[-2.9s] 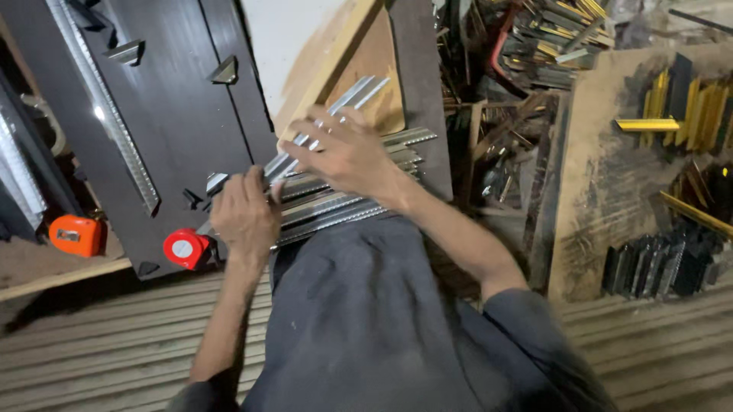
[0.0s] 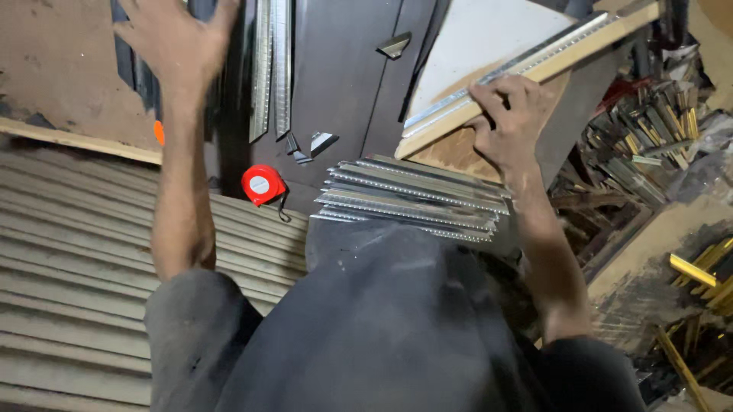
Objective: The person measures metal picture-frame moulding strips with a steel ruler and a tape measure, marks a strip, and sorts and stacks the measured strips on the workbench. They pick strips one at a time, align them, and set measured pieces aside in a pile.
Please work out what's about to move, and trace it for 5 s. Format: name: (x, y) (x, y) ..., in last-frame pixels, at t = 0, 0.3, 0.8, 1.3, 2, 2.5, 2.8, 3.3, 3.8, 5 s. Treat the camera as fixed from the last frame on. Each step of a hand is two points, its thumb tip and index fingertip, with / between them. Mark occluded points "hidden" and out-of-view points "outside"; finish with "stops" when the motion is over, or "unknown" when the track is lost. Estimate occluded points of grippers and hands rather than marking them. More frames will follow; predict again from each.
red tape measure: (262, 184) (262, 184) (262, 184) (262, 184) (262, 184) (262, 184) (262, 184) (262, 184) (262, 184) (332, 206)
silver and black moulding strip: (506, 70) (496, 89) (648, 200) (620, 322) stops
silver and black moulding strip: hidden hidden hidden (485, 165) (433, 113) (458, 43) (471, 108) (426, 177) (385, 171) (293, 179)
wooden mitre jig with diagonal fence: (498, 86) (494, 95) (480, 130) (480, 130) (480, 130) (504, 61) (494, 117) (490, 112) stops
right hand: (475, 111)/(473, 87) (472, 108)/(494, 77) (630, 229)/(646, 225) (513, 195)/(518, 183) (465, 129)/(457, 99) (479, 77)/(471, 45) (464, 114)/(469, 102) (413, 191)/(408, 182) (397, 208)/(395, 189) (338, 209)/(312, 194)

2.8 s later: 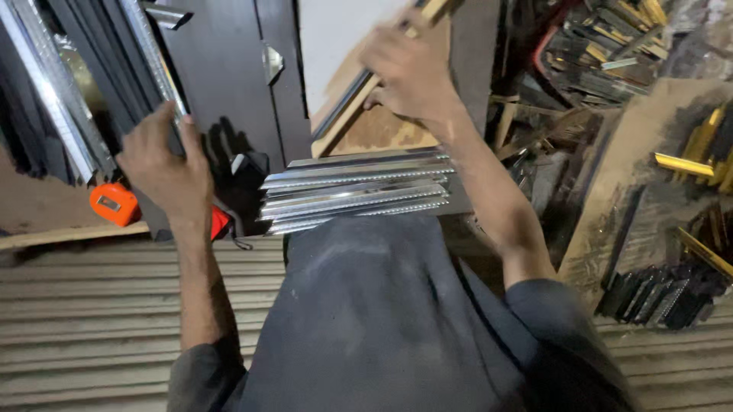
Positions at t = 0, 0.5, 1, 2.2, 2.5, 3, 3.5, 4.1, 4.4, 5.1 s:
red tape measure: (219, 222) (219, 222) (219, 222) (243, 227) (308, 202) (318, 258) (305, 267) (366, 260) (367, 258) (367, 251)
silver and black moulding strip: (366, 74) (355, 158) (296, 165) (214, 203) (39, 312) (134, 284) (133, 290) (195, 251) stops
left hand: (182, 123)/(166, 108) (165, 166)/(137, 154) (164, 243)/(157, 212) (246, 212)/(233, 202) outside (32, 342)/(39, 309) (32, 346)/(50, 320) (9, 331)/(41, 324) (6, 332)/(37, 323) (10, 327)/(36, 307)
right hand: (364, 82)/(361, 69) (350, 175)/(340, 168) (322, 197)/(314, 179) (262, 217)/(211, 212) (282, 206)/(277, 189) (292, 251)/(285, 242) (281, 259)/(275, 251) (329, 250)/(337, 245) (329, 247)/(336, 246) (334, 247)/(336, 241)

